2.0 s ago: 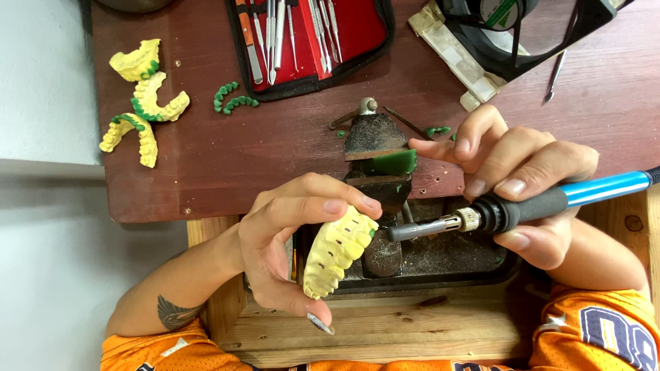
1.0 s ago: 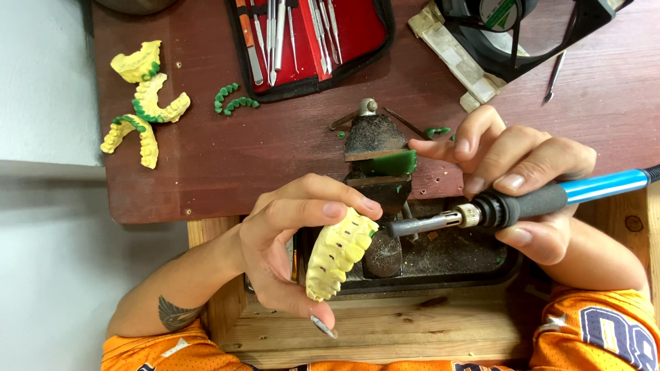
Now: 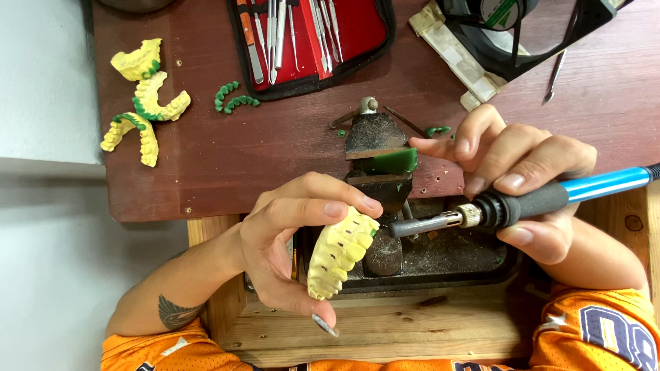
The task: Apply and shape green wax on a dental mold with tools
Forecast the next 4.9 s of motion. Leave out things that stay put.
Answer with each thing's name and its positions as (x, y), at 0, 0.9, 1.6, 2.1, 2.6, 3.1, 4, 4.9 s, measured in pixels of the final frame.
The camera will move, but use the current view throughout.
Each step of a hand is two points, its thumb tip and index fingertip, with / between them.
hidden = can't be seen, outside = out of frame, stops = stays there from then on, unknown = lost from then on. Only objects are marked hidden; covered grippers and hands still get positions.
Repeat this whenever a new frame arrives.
yellow dental mold: (340, 251) (342, 252) (341, 251) (340, 256) (354, 237) (353, 241) (328, 214) (335, 225)
blue-handled soldering iron: (516, 206) (517, 205) (515, 203) (534, 189) (524, 207) (527, 204) (558, 129) (557, 129)
left hand: (332, 322)/(340, 210) (333, 324)/(340, 211) (332, 324)/(339, 212) (339, 314)/(330, 229) (341, 228)/(343, 266) (335, 250)/(345, 268) (330, 238)/(322, 169) (337, 268)/(324, 180)
right hand: (515, 231)/(510, 188) (516, 230)/(513, 185) (515, 229)/(513, 186) (529, 219)/(529, 171) (521, 231)/(518, 191) (523, 230)/(521, 193) (556, 151)/(561, 110) (554, 149)/(559, 108)

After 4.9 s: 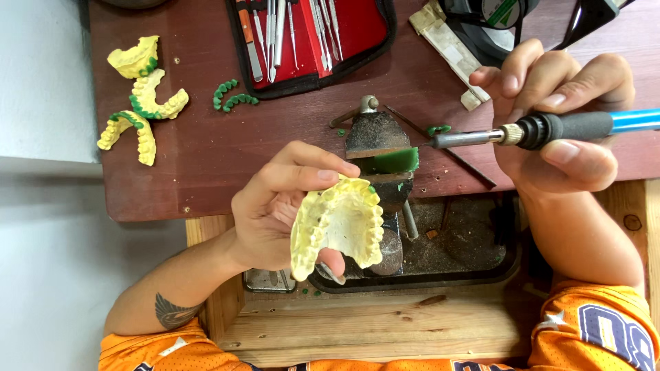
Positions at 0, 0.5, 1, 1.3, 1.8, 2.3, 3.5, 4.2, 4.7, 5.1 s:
blue-handled soldering iron: (560, 128) (565, 132) (513, 178) stops
left hand: (338, 268)/(326, 179) (326, 271)/(329, 175) (333, 282)/(328, 180) stops
right hand: (556, 148)/(562, 107) (565, 153)/(567, 109) (504, 206)/(514, 163) (500, 202)/(511, 161) (501, 201)/(512, 158) stops

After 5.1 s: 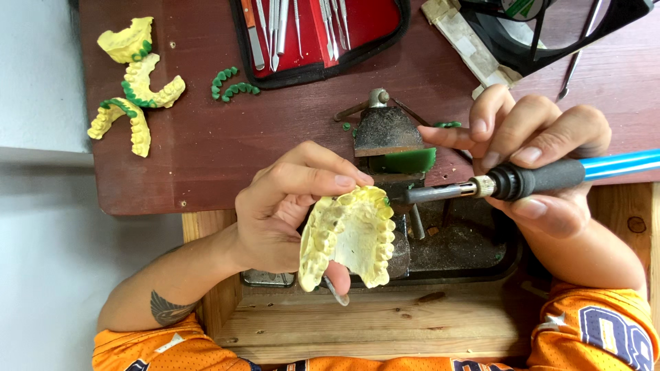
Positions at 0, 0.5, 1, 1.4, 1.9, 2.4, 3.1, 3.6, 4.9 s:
yellow dental mold: (348, 235) (348, 234) (349, 234) (348, 235) (353, 240) (352, 240) (355, 235) (357, 239) (359, 243)
blue-handled soldering iron: (533, 180) (534, 180) (535, 176) (533, 177) (586, 154) (587, 139) (582, 139) (582, 137) (523, 203)
left hand: (342, 289)/(341, 183) (342, 291)/(341, 182) (343, 292)/(341, 183) (343, 292)/(341, 183) (348, 246)/(354, 211) (352, 244)/(350, 222) (369, 273)/(335, 200) (375, 278)/(335, 215) (383, 259)/(336, 236)
right hand: (517, 206)/(535, 159) (517, 207)/(534, 161) (518, 202)/(535, 157) (515, 204)/(535, 157) (588, 180)/(591, 136) (592, 156)/(590, 116) (581, 158)/(584, 117) (582, 157)/(585, 116) (507, 224)/(526, 190)

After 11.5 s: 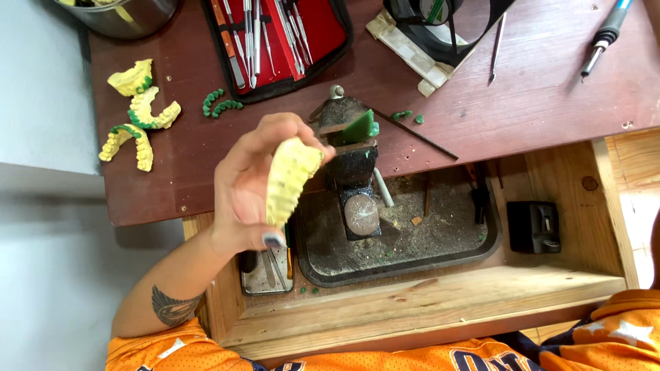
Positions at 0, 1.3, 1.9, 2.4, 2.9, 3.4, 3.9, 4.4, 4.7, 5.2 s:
yellow dental mold: (290, 180) (325, 211) (327, 213) (323, 212) (322, 205) (329, 204) (336, 210) stops
metal wax carving tool: (499, 39) (517, 48) (518, 49) (498, 80) (450, 154) (402, 186) (400, 185) (472, 60) (448, 92) (463, 90)
small green wax piece: (419, 118) (419, 118) (419, 118) (419, 118) (419, 118) (419, 118) (419, 118) (419, 118) (419, 118) (432, 113)
left hand: (277, 232)/(295, 124) (349, 213)/(337, 218) (349, 212)/(337, 219) (347, 216)/(330, 218) (309, 224)/(314, 212) (348, 224)/(340, 230) (349, 228)/(344, 229) (335, 207)/(340, 221) (331, 209)/(332, 218) (338, 212)/(331, 226)
right hand: (620, 7)/(632, 35) (508, 28)/(541, 23) (522, 25)/(539, 26) (574, 27)/(580, 33) (435, 158)/(426, 140) (350, 218)/(354, 215) (357, 214)/(350, 208) (434, 85)/(458, 86) (435, 119)/(432, 103) (444, 118)/(436, 116)

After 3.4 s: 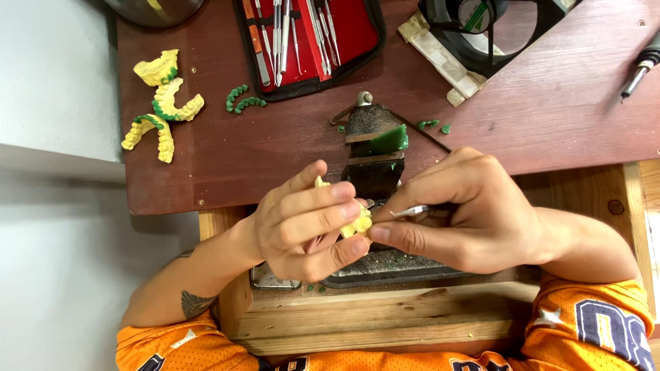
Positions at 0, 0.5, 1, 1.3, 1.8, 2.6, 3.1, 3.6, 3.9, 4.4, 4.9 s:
yellow dental mold: (351, 214) (357, 221) (361, 218) (358, 220) (358, 223) (348, 254) (355, 257) (370, 242) (358, 243) (356, 234) (354, 234)
metal wax carving tool: (433, 209) (430, 208) (511, 80) (482, 99) (485, 97) (474, 234) (473, 253) (474, 251) (501, 241) (480, 216) (467, 210)
small green wax piece: (445, 129) (445, 129) (445, 129) (445, 129) (462, 126) (374, 241) (372, 251) (377, 258) (378, 262) (382, 252) (376, 252)
left hand: (367, 235)/(361, 242) (368, 239)/(365, 242) (355, 217)/(362, 234) (351, 219)/(354, 230) (358, 222)/(353, 239) (337, 273)/(336, 255) (350, 266)/(341, 242) (358, 270)/(361, 265) (357, 275)/(360, 288) (369, 287)/(370, 279) (356, 279)/(361, 280)
right hand: (374, 234)/(377, 230) (381, 230)/(373, 223) (467, 96)/(493, 100) (462, 129)/(460, 112) (473, 131)/(464, 128) (390, 242)/(383, 235) (403, 253)/(384, 254) (398, 244)/(383, 254) (402, 259)/(395, 240) (391, 260)/(390, 247) (394, 255)/(385, 247)

